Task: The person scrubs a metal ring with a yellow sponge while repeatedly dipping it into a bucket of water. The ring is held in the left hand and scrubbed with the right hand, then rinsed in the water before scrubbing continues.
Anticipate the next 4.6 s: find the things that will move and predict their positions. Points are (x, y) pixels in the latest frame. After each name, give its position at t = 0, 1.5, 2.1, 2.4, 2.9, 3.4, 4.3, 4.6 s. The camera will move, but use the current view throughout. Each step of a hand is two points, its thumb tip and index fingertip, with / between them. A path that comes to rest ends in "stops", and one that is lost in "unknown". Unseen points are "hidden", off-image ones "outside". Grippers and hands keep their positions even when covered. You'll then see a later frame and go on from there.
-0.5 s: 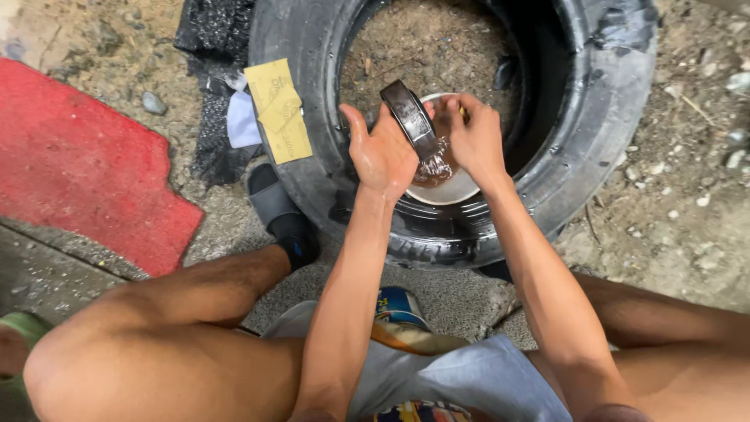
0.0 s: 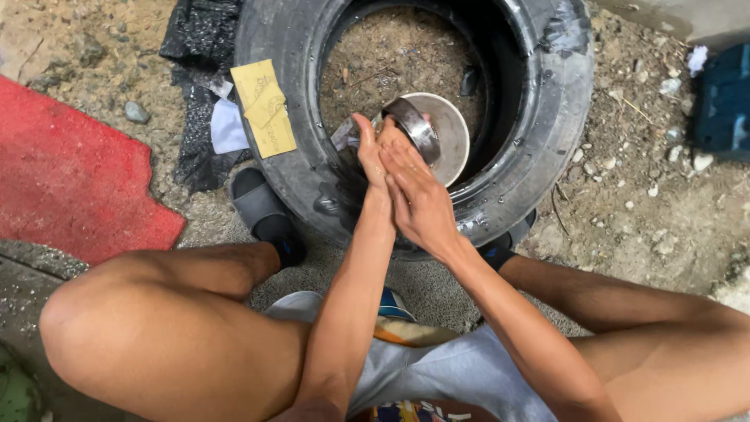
metal ring: (411, 129) (413, 199) (412, 196) (412, 198) (411, 203) (417, 212) stops
small yellow scrubbing pad: hidden (427, 200) (428, 195) (425, 210) (427, 192) (433, 179) (443, 193) (436, 203)
left hand: (352, 116)/(408, 109) (405, 195)/(420, 197) (411, 200)/(422, 206) (402, 196)/(417, 198) (408, 200)/(416, 212) (407, 200)/(416, 208) (432, 222)/(431, 202) (434, 225)/(433, 201)
right hand: (391, 180)/(383, 153) (417, 197)/(425, 199) (419, 193)/(428, 197) (417, 205)/(429, 211) (418, 194)/(430, 201) (415, 175)/(428, 185) (423, 183)/(428, 185) (419, 199)/(430, 200)

